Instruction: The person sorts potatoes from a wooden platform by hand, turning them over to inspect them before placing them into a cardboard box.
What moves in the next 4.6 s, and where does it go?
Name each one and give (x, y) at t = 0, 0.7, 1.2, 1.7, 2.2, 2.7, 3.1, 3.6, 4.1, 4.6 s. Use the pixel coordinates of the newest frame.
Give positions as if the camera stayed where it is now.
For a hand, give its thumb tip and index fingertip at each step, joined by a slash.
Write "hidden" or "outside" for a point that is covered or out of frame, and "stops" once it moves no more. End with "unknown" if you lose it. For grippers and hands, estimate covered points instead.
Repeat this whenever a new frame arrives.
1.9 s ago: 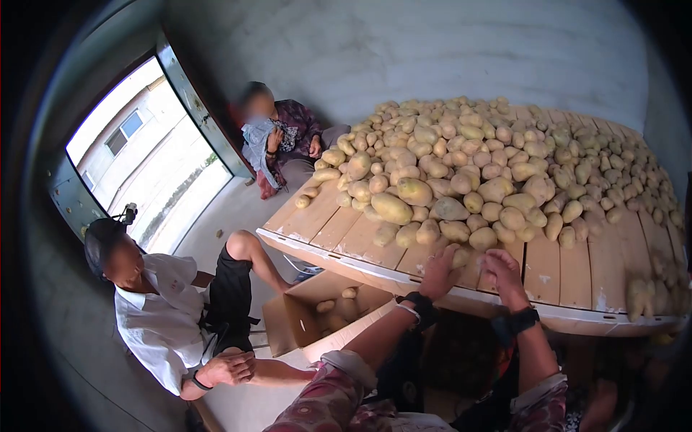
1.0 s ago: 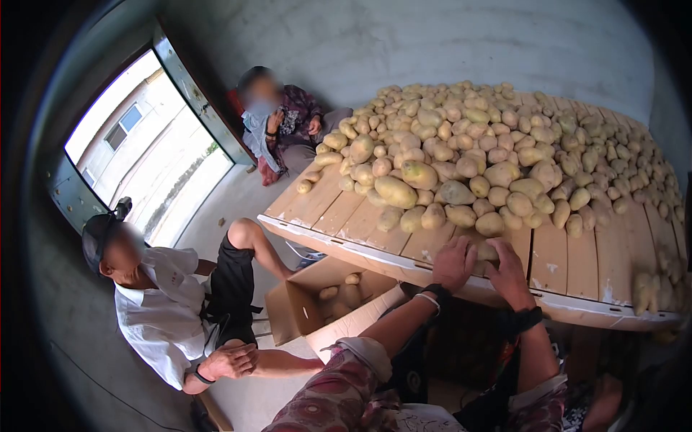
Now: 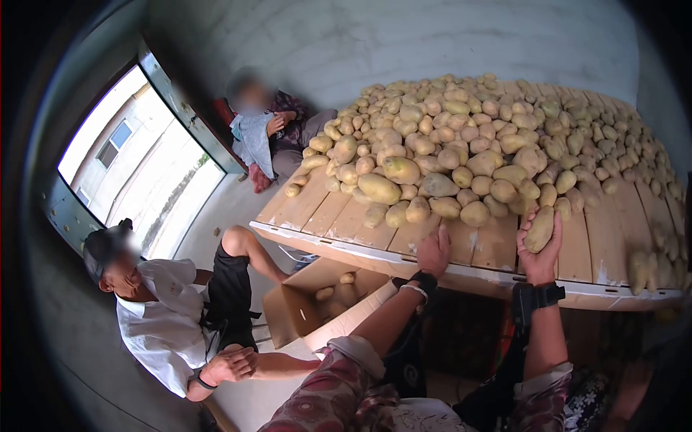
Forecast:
large oblong potato: (538, 230) (533, 223) (538, 230) (539, 233) (542, 229) (555, 224) (540, 225) (543, 228) (542, 228) (550, 227)
left hand: (444, 227)/(445, 241) (447, 227)/(448, 243) (450, 229)/(447, 243) (457, 238)/(451, 244) stops
right hand: (558, 211)/(540, 208) (560, 212)/(540, 204) (558, 211)/(544, 205) (559, 212)/(544, 211) (564, 219)/(549, 213) (569, 215)/(555, 207) (565, 218)/(550, 206) stops

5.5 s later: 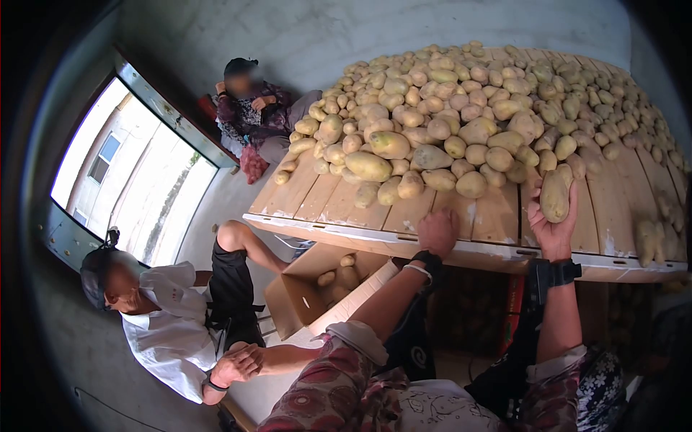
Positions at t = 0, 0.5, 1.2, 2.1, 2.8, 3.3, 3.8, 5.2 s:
large oblong potato: (555, 195) (542, 199) (549, 198) (558, 202) (517, 242) hidden hidden hidden
plump oval yellow potato: (470, 185) (470, 185) (470, 185) (470, 185) (470, 185) (470, 185) (470, 185) (489, 194)
left hand: (454, 210)/(447, 217) (454, 210)/(448, 218) (453, 210)/(448, 218) (454, 210)/(448, 218) (452, 209)/(446, 214) (453, 210)/(448, 214) (450, 210)/(446, 212) (492, 208)/(496, 187)
right hand: (570, 185)/(549, 174) (566, 188)/(547, 181) (572, 184)/(553, 173) (573, 184)/(555, 174) (518, 228)/(508, 210) (520, 225)/(509, 228) (577, 196)/(575, 209) (529, 192)/(523, 199)

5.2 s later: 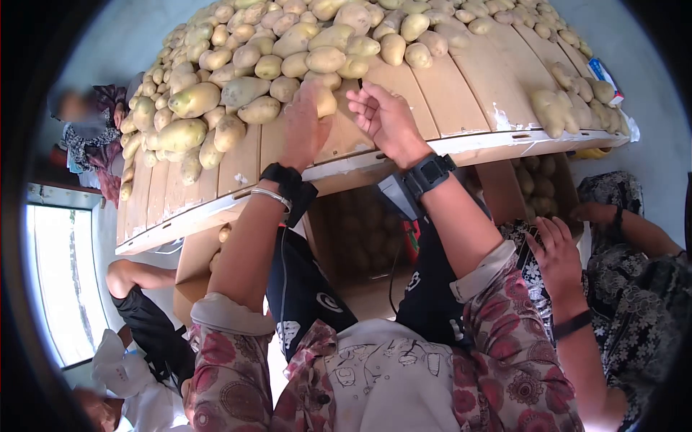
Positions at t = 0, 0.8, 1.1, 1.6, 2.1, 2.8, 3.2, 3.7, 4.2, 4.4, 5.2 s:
plump oval yellow potato: (321, 103) (244, 164) (209, 199) (233, 79) (286, 139) outside (277, 29) (239, 137) (238, 149) (255, 145) (271, 159)
left hand: (328, 118)/(324, 92) (209, 181)/(206, 156) (198, 220)/(200, 185) (238, 84)/(227, 62) (291, 145)/(278, 130) outside (252, 22)/(266, 12) (238, 146)/(213, 125) (238, 155)/(218, 143) (263, 155)/(240, 140) (274, 175)/(250, 179)
right hand: (367, 82)/(362, 93) (242, 376)/(241, 364) outside (335, 273)/(345, 270) (351, 92)/(340, 91) (304, 283)/(265, 263) (314, 325)/(311, 336) (333, 298)/(311, 292) (304, 130)/(294, 127) (295, 129)/(289, 120) (276, 158)/(277, 141)

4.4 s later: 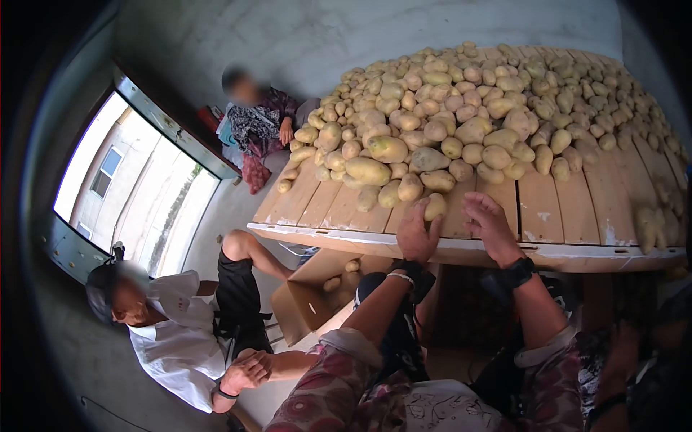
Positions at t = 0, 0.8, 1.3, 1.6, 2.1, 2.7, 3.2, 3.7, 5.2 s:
plump oval yellow potato: (434, 206) (442, 222) (442, 222) (437, 221) (441, 221) (444, 224) (481, 253) (454, 337) hidden
left hand: (440, 216)/(427, 198) (442, 234)/(423, 229) (440, 233)/(438, 213) (440, 238)/(438, 209) (442, 237)/(440, 208) (427, 215)/(432, 212) (436, 218)/(434, 212) (434, 218)/(434, 215) (431, 222)/(427, 220)
right hand: (471, 206)/(467, 198) (450, 222)/(451, 209) (452, 229)/(448, 206) (453, 225)/(454, 207) (438, 233)/(449, 208) (441, 238)/(443, 209) (480, 232)/(465, 233) (446, 338)/(442, 333) (477, 241)/(472, 236)

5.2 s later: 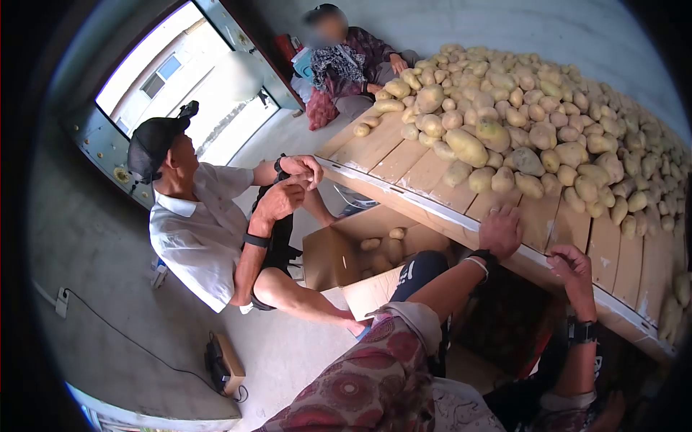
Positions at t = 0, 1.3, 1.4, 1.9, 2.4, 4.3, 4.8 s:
small oval tan potato: (574, 200) (574, 200) (574, 200) (565, 203) (553, 228) (494, 313) (488, 316)
small yellowish potato: (595, 208) (584, 188) (582, 188) (580, 198) (575, 216) (513, 326) (518, 321)
left hand: (518, 223)/(515, 219) (516, 222)/(516, 210) (515, 221)/(516, 207) (519, 220)/(529, 197) (521, 224)/(524, 212) (495, 335)/(507, 313) (507, 314)/(514, 298)
right hand: (557, 259)/(554, 253) (576, 196)/(590, 183) (573, 195)/(586, 185) (572, 202)/(583, 197) (551, 246)/(566, 220) (495, 348)/(509, 325) (507, 333)/(520, 306)

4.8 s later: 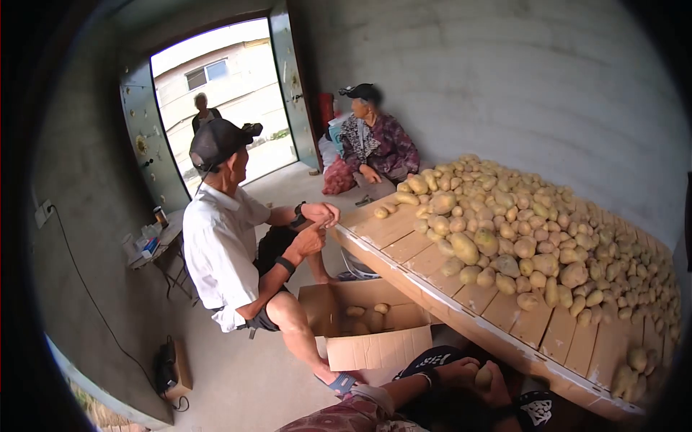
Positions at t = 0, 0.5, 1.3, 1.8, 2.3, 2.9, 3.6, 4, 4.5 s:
left hand: (474, 375)/(480, 365) (457, 377)/(464, 373) (462, 375)/(468, 379) (464, 370)/(469, 378) (465, 371)/(470, 379) stops

